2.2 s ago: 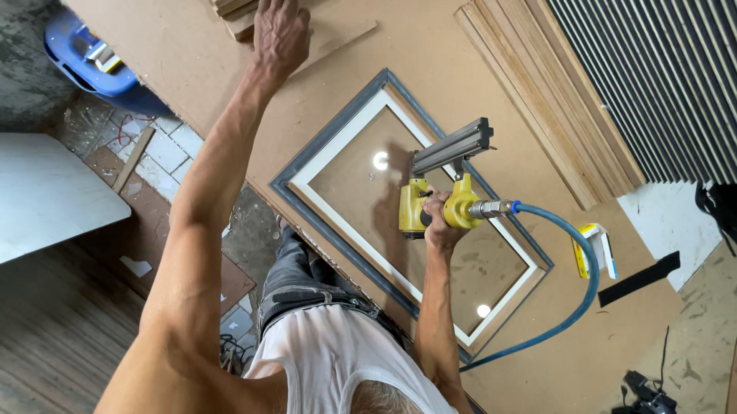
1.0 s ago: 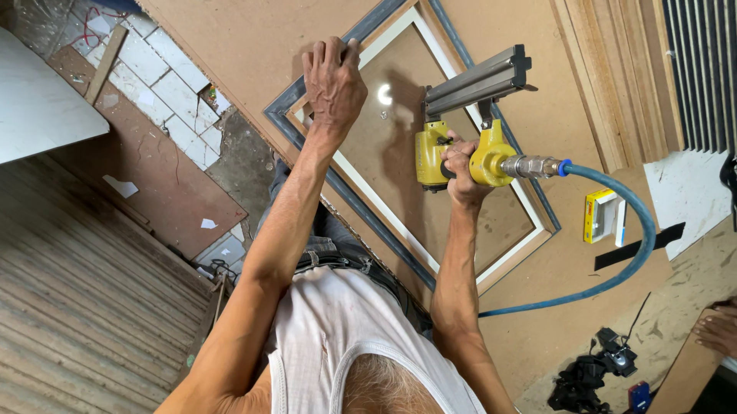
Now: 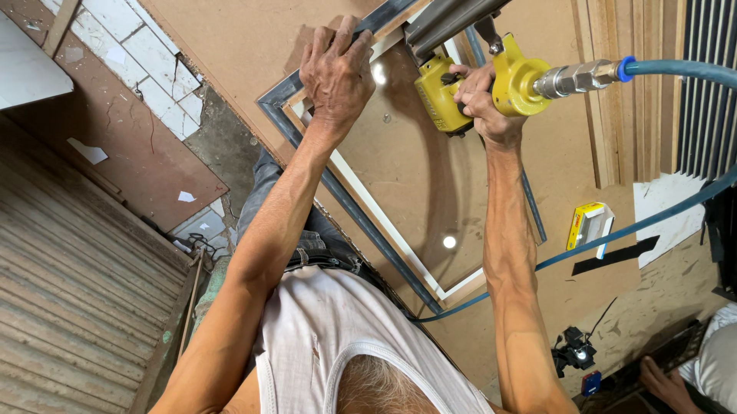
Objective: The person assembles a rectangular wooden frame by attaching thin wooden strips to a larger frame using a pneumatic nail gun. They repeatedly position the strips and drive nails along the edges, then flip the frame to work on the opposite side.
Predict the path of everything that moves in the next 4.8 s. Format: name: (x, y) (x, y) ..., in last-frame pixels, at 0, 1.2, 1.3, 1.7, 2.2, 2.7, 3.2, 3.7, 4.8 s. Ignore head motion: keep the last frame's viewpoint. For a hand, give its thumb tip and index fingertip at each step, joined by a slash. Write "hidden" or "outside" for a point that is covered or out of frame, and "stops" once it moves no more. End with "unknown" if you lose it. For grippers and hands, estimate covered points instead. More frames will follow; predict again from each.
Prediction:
yellow pneumatic nail gun with blue hose: (472, 75) (403, 120) (406, 124) (494, 283) (472, 327) (497, 327) stops
grey and white rectangular frame: (409, 144) (409, 162) (411, 163) (419, 170) (437, 188) (444, 114) hidden hidden hidden
short thin wooden strip: (368, 55) (352, 67) (355, 68) (344, 53) (333, 34) (343, 29) hidden hidden hidden
left hand: (359, 56)/(365, 35) (324, 80)/(322, 68) (322, 81)/(323, 69) (317, 73)/(315, 36) (308, 82)/(316, 60) (288, 103)/(304, 27) unknown
right hand: (469, 95)/(478, 96) (408, 139)/(416, 139) (410, 147)/(419, 148) (492, 299)/(504, 293) (482, 346)/(478, 336) (451, 228)/(444, 206) unknown

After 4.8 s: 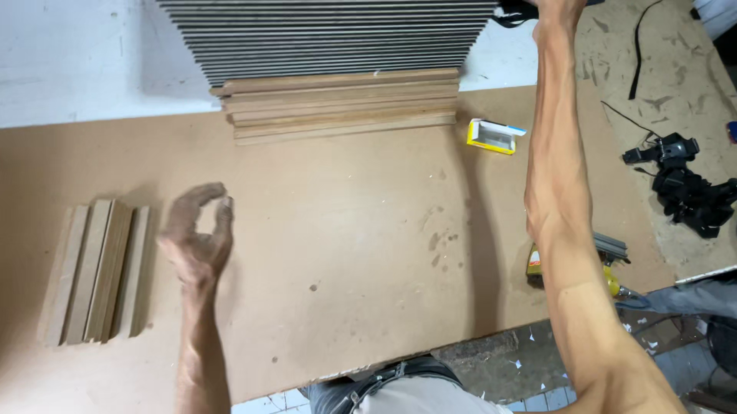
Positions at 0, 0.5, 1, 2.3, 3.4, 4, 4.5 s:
yellow pneumatic nail gun with blue hose: (582, 265) (582, 265) (582, 265) (581, 261) (573, 248) (549, 238) (541, 233)
grey and white rectangular frame: hidden hidden (340, 167) (364, 270) stops
long thin wooden strip: hidden hidden hidden (342, 138) hidden (327, 169) (360, 220)

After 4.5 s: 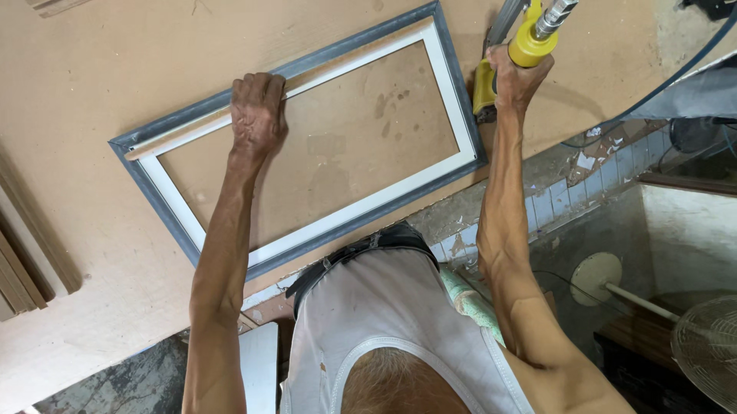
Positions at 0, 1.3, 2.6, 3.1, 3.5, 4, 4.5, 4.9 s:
yellow pneumatic nail gun with blue hose: (509, 58) (448, 79) (357, 106) (356, 109) (283, 141) (231, 156) (255, 157) (283, 135)
long thin wooden strip: (282, 89) (272, 97) (272, 89) (270, 89) (262, 86) (257, 87) (259, 88) (250, 78)
left hand: (280, 94)/(281, 83) (338, 68)/(338, 64) (292, 85)/(293, 79) (285, 85)/(287, 81) (223, 107)/(223, 98) (209, 120)/(213, 111) (214, 111)/(219, 106) (70, 175)/(56, 177)
right hand: (500, 45)/(501, 47) (460, 88)/(463, 88) (378, 122)/(382, 113) (378, 124)/(381, 121) (314, 150)/(315, 143) (274, 163)/(276, 153) (298, 165)/(300, 154) (326, 125)/(327, 112)

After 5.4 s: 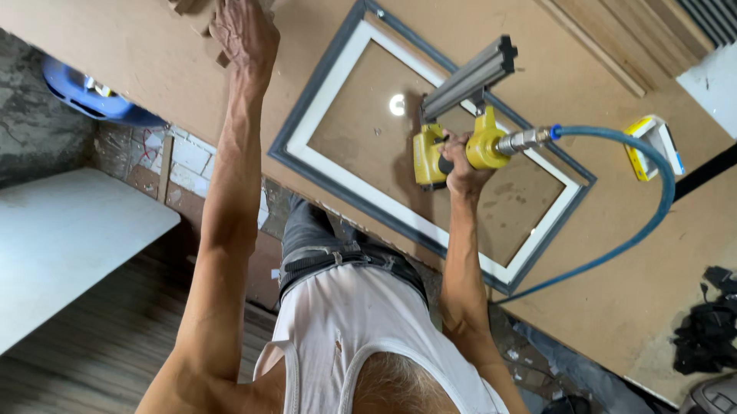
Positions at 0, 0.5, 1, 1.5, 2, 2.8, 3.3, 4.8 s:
yellow pneumatic nail gun with blue hose: (458, 136) (454, 131) (456, 122) (427, 52) (428, 54) (382, 111) (408, 137) (564, 318)
grey and white rectangular frame: (426, 149) (426, 149) (426, 149) (400, 133) (404, 139) (405, 147) (410, 153) (448, 169)
short thin wooden strip: (240, 34) (311, 80) (331, 78) (329, 77) (333, 79) (316, 96) (317, 86) (574, 242)
left hand: (261, 12)/outside (310, 80)/(314, 73) (330, 89)/(327, 74) (334, 92)/(331, 75) (336, 91)/(334, 73) (314, 121)/(310, 108) (309, 123)/(308, 116) (570, 217)/(570, 223)
right hand: (455, 145)/(464, 138) (443, 141)/(449, 137) (454, 143)/(459, 135) (430, 72)/(439, 73) (438, 78)/(442, 70) (395, 132)/(397, 131) (423, 162)/(424, 151) (563, 320)/(571, 322)

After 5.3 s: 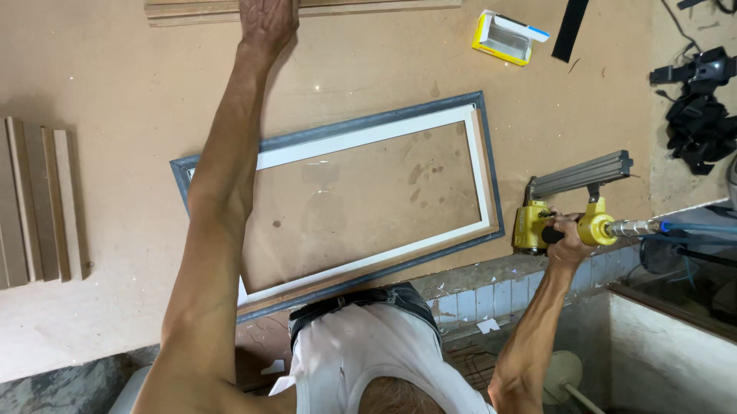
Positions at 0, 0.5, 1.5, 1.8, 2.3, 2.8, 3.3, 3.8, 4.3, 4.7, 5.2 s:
yellow pneumatic nail gun with blue hose: (562, 213) (558, 217) (554, 216) (557, 216) (560, 216) (514, 177) (488, 163) (488, 165) (422, 175) (420, 172) (368, 188)
long thin wooden strip: hidden (287, 62) (277, 82) (312, 111) (333, 138) (331, 139) (319, 149) (316, 151) (327, 143) (334, 140) (337, 135)
long thin wooden strip: (305, 5) (250, 67) (279, 84) stops
right hand: (565, 221)/(578, 213) (567, 225)/(574, 221) (561, 220)/(564, 217) (560, 220)/(566, 217) (563, 220)/(571, 212) (516, 191)/(526, 190) (489, 171)/(496, 167) (490, 174)/(498, 170) (419, 189)/(427, 181) (422, 187)/(428, 176) (367, 200)/(373, 192)

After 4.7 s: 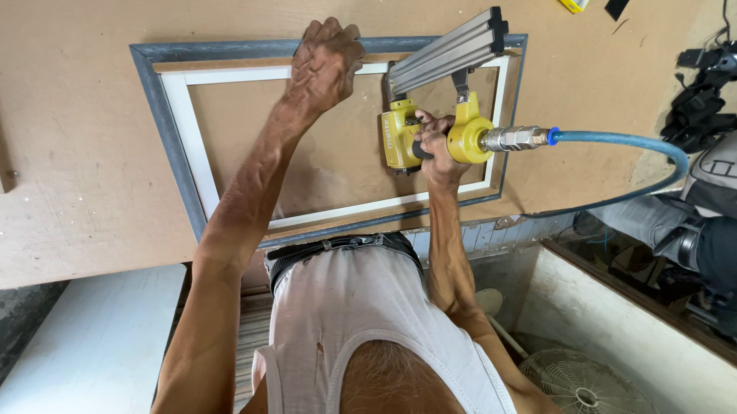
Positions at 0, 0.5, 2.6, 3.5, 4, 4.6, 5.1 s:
yellow pneumatic nail gun with blue hose: (432, 118) (374, 127) (374, 95) (338, 60) (270, 38) (277, 49) (270, 130)
grey and white rectangular frame: (334, 138) (334, 138) (334, 138) (334, 138) (309, 125) (307, 127) (310, 139)
long thin wooden strip: (340, 59) (349, 56) (345, 39) stops
short thin wooden strip: outside outside (82, 201) (183, 168) (176, 145) (177, 148) (172, 199)
left hand: (356, 58)/(357, 56) (289, 63)/(286, 49) (77, 116)/(37, 77) (200, 106)/(191, 100) (206, 109)/(197, 102) (209, 106)/(195, 98) (229, 161)/(207, 163)
right hand: (431, 135)/(441, 125) (370, 140)/(379, 133) (379, 112)/(379, 106) (355, 86)/(354, 72) (293, 59)/(301, 60) (303, 73)/(305, 67) (300, 143)/(299, 144)

